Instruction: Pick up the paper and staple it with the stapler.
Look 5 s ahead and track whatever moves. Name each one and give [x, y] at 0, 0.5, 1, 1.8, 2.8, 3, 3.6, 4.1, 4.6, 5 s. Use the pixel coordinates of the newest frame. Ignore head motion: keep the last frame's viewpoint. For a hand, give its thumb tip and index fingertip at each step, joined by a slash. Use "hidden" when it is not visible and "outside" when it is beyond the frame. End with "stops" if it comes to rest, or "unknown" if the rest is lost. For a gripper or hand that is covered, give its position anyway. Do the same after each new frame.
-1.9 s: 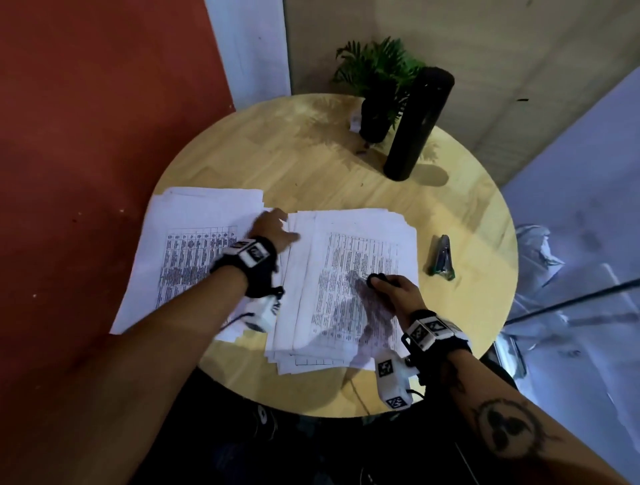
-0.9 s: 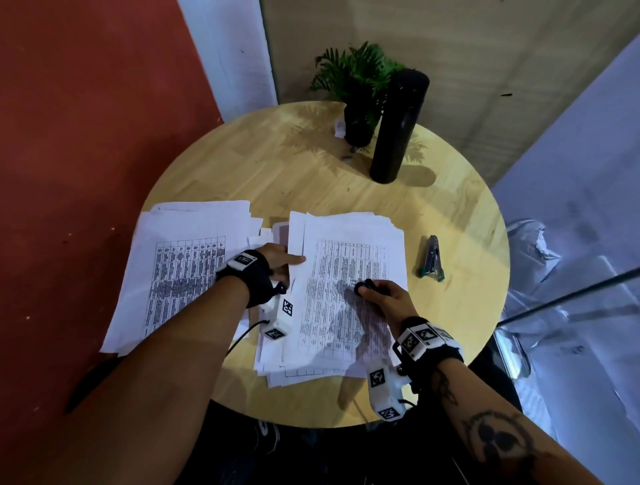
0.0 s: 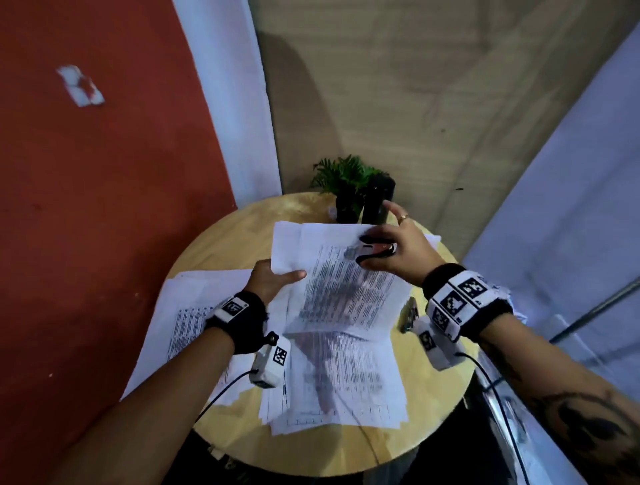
small black stapler-like tool: [378, 249] [392, 214] [407, 189] [324, 169] [336, 174] [342, 166] [363, 161] [369, 157] [372, 157] [368, 167]
set of printed sheets: [340, 282] [346, 251] [353, 240] [327, 272] [327, 272] [327, 254] [336, 278] [336, 253] [328, 250] [334, 259]
left hand: [302, 275]/[296, 265] [305, 201]/[272, 140] [319, 164]/[317, 169] [324, 150]/[312, 164] [324, 170]/[321, 161] [313, 159]/[321, 152] [332, 157]/[329, 151] [333, 153]/[314, 165] [343, 152]/[321, 164] [331, 152]/[314, 159]
right hand: [364, 265]/[366, 240] [373, 231]/[374, 201] [377, 216]/[381, 174] [329, 193]/[307, 148] [321, 179]/[316, 159] [327, 179]/[319, 147] [329, 173]/[336, 144] [338, 167]/[346, 141] [341, 165]/[350, 143] [341, 176]/[349, 157]

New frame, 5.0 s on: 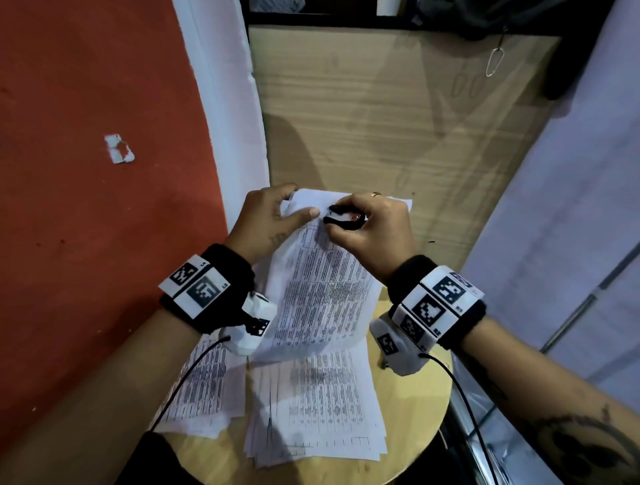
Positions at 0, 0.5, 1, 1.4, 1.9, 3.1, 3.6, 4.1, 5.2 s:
small black stapler-like tool: [345, 217] [353, 247] [344, 226] [344, 229] [340, 222] [338, 221] [345, 212] [364, 236] [370, 221]
set of printed sheets: [320, 277] [319, 275] [313, 251] [328, 255] [336, 285] [322, 291] [336, 271] [326, 263] [311, 261]
left hand: [320, 206]/[307, 211] [307, 204]/[303, 207] [306, 204]/[303, 208] [325, 219]/[307, 224] [324, 221]/[320, 220] [328, 220]/[324, 218] [334, 203]/[309, 216] [321, 207]/[310, 194] [276, 260]/[264, 244]
right hand: [326, 222]/[332, 210] [340, 256]/[344, 242] [331, 245]/[330, 218] [331, 246]/[332, 219] [336, 235]/[329, 205] [328, 226]/[324, 212] [332, 218]/[333, 206] [348, 245]/[354, 229] [348, 241]/[352, 213]

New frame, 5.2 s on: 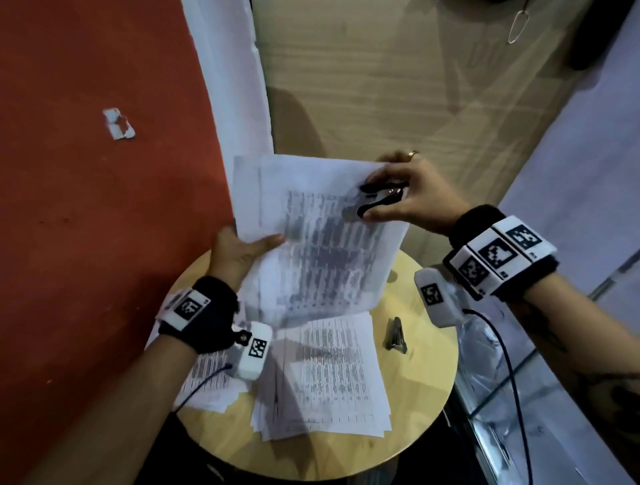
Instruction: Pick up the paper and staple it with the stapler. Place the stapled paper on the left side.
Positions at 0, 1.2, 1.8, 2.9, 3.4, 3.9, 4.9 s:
small black stapler-like tool: [381, 197] [339, 361] [337, 362] [338, 364] [363, 291] [371, 260] [393, 203]
set of printed sheets: [318, 238] [202, 344] [210, 350] stops
set of printed sheets: [330, 375] [330, 375] [330, 375] [329, 366] [332, 330] [338, 291] [352, 265]
left hand: [282, 238]/[269, 222] [173, 313]/[162, 300] [307, 329]/[283, 324] [304, 345]/[284, 344] [304, 322]/[299, 324] [315, 290]/[291, 296] [335, 192]/[326, 197]
right hand: [357, 218]/[362, 189] [331, 362]/[336, 361] [330, 365]/[338, 362] [330, 367]/[338, 363] [352, 299]/[356, 284] [360, 273]/[358, 251] [371, 220]/[379, 186]

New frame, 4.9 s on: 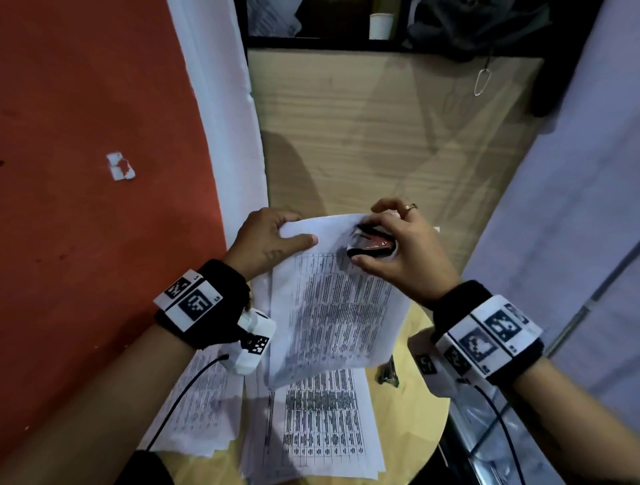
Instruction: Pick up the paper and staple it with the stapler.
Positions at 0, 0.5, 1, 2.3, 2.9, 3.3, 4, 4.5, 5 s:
small black stapler-like tool: [372, 243] [334, 236] [327, 234] [332, 241] [339, 239] [346, 259] [344, 248] [345, 238] [340, 235]
set of printed sheets: [338, 300] [324, 303] [317, 301] [315, 312] [332, 295] [312, 281] [309, 290] [319, 301] [329, 310]
left hand: [318, 234]/[311, 238] [323, 226]/[304, 238] [324, 224]/[316, 233] [321, 236]/[318, 238] [328, 223]/[320, 235] [316, 227]/[306, 229] [312, 241]/[296, 235] [331, 238]/[311, 247] [341, 234]/[323, 239]
right hand: [352, 259]/[359, 227] [331, 253]/[325, 222] [322, 250]/[317, 219] [322, 246]/[319, 229] [329, 244]/[327, 230] [334, 266]/[336, 256] [334, 266]/[330, 238] [338, 255]/[336, 226] [338, 247]/[330, 224]

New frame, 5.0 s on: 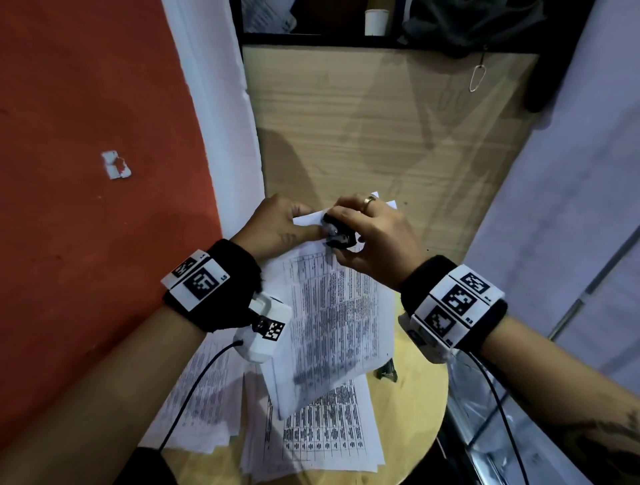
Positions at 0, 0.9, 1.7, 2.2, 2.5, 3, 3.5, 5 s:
small black stapler-like tool: [338, 231] [340, 235] [372, 210] [384, 217] [341, 224] [347, 208] [369, 213] [348, 268]
set of printed sheets: [328, 305] [325, 307] [317, 300] [315, 301] [316, 306] [316, 307] [313, 280] [266, 309]
left hand: [339, 230]/[320, 235] [331, 229]/[333, 231] [315, 231]/[314, 238] [314, 231]/[317, 235] [323, 229]/[329, 230] [337, 234]/[325, 235] [317, 213]/[300, 227] [235, 306]/[226, 289]
right hand: [336, 242]/[328, 220] [331, 240]/[330, 230] [350, 214]/[364, 183] [353, 213]/[362, 217] [319, 227]/[329, 197] [327, 225]/[332, 199] [345, 232]/[360, 217] [322, 271]/[337, 268]

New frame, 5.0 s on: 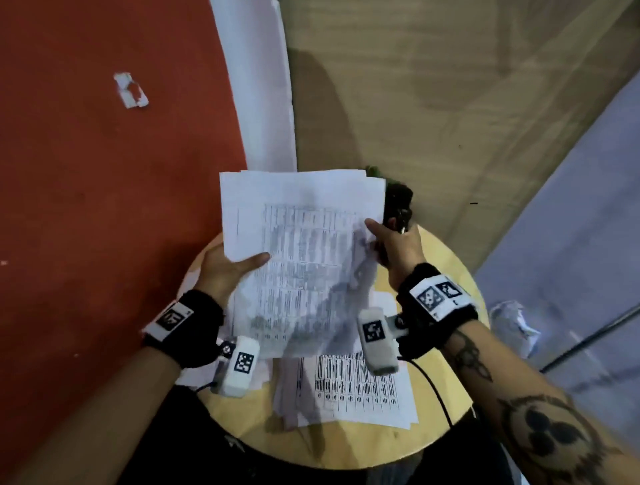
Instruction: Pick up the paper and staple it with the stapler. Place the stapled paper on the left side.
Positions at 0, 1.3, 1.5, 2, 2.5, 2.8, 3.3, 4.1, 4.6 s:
small black stapler-like tool: [399, 220] [363, 369] [361, 369] [363, 365] [387, 286] [366, 270] [380, 231] [397, 203] [356, 182]
set of printed sheets: [302, 262] [215, 321] stops
set of sheets with bold printed table: [355, 388] [355, 388] [355, 388] [366, 323] [374, 301] [379, 304] [403, 334] hidden [345, 379]
left hand: [268, 257]/[256, 237] [320, 323]/[299, 310] [333, 324]/[306, 321] [319, 313]/[314, 316] [324, 298]/[316, 294] [326, 291]/[321, 288] [321, 234]/[299, 209] [334, 187]/[332, 175] [339, 171]/[331, 163]
right hand: [368, 222]/[384, 219] [353, 374]/[364, 365] [353, 373]/[363, 366] [348, 370]/[364, 364] [371, 293]/[384, 277] [359, 290]/[355, 259] [365, 258]/[357, 217] [374, 239]/[370, 188] [350, 204]/[344, 166]

